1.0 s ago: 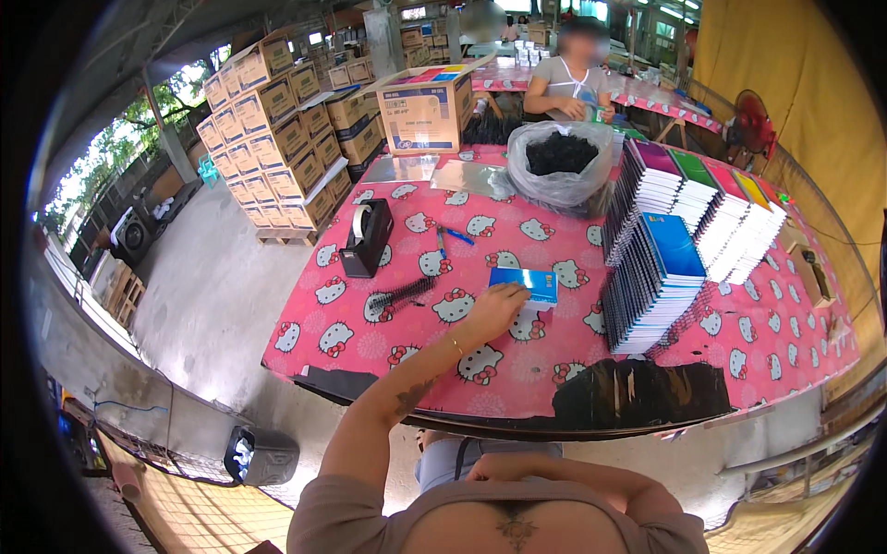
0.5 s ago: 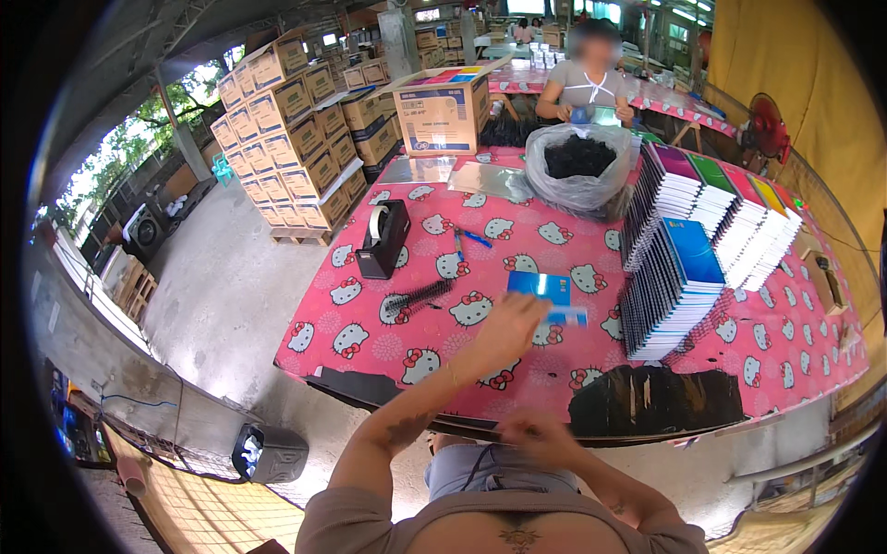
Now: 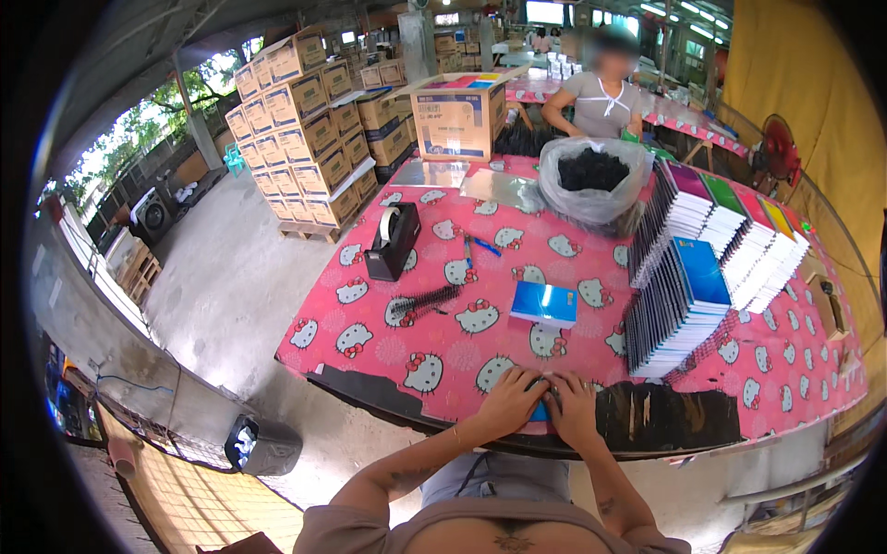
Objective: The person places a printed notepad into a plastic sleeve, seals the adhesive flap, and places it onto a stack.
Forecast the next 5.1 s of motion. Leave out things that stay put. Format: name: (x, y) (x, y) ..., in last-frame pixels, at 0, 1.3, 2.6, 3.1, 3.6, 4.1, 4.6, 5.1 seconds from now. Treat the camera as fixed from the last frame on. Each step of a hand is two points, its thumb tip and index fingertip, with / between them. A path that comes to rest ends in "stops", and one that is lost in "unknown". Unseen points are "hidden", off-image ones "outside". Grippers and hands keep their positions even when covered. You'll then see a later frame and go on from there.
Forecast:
small blue notepad: (541, 407) (561, 414) (556, 395) (551, 391) (544, 386) stops
black spiral binding coil: hidden hidden hidden (449, 302) (483, 373) (486, 373) stops
left hand: (539, 396)/(548, 380) (541, 426)/(555, 387) (441, 303)/(431, 289) (450, 307)/(444, 299) (497, 371)/(503, 357) (493, 370)/(495, 361) (506, 380)/(511, 365) (510, 376)/(516, 373)
right hand: (550, 396)/(553, 375) (574, 415)/(581, 394) (564, 402)/(565, 391) (559, 397)/(559, 385) (552, 397)/(554, 382) (554, 394)/(554, 382) stops

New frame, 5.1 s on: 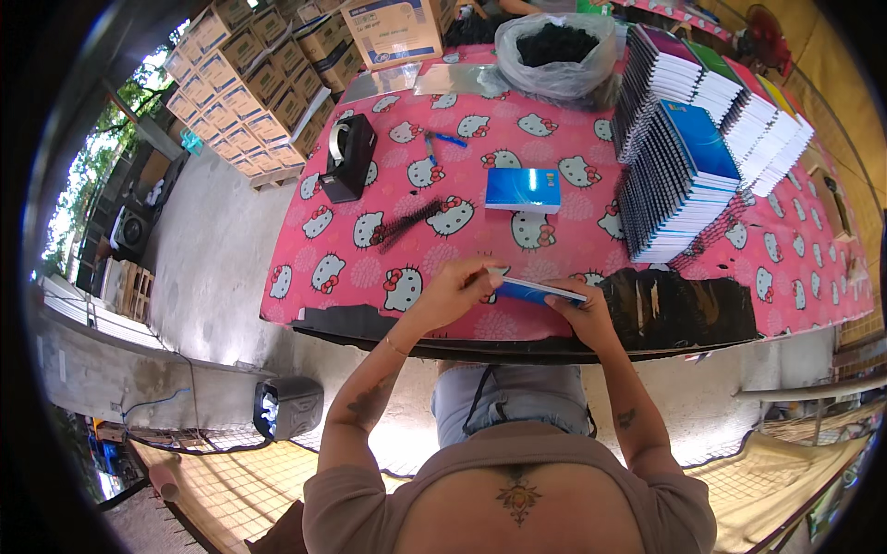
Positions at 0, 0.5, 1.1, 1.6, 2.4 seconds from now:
left hand: (496, 278)/(502, 273) (499, 279)/(500, 262) (501, 285)/(498, 278) (500, 285)/(501, 270) (519, 308)/(490, 254)

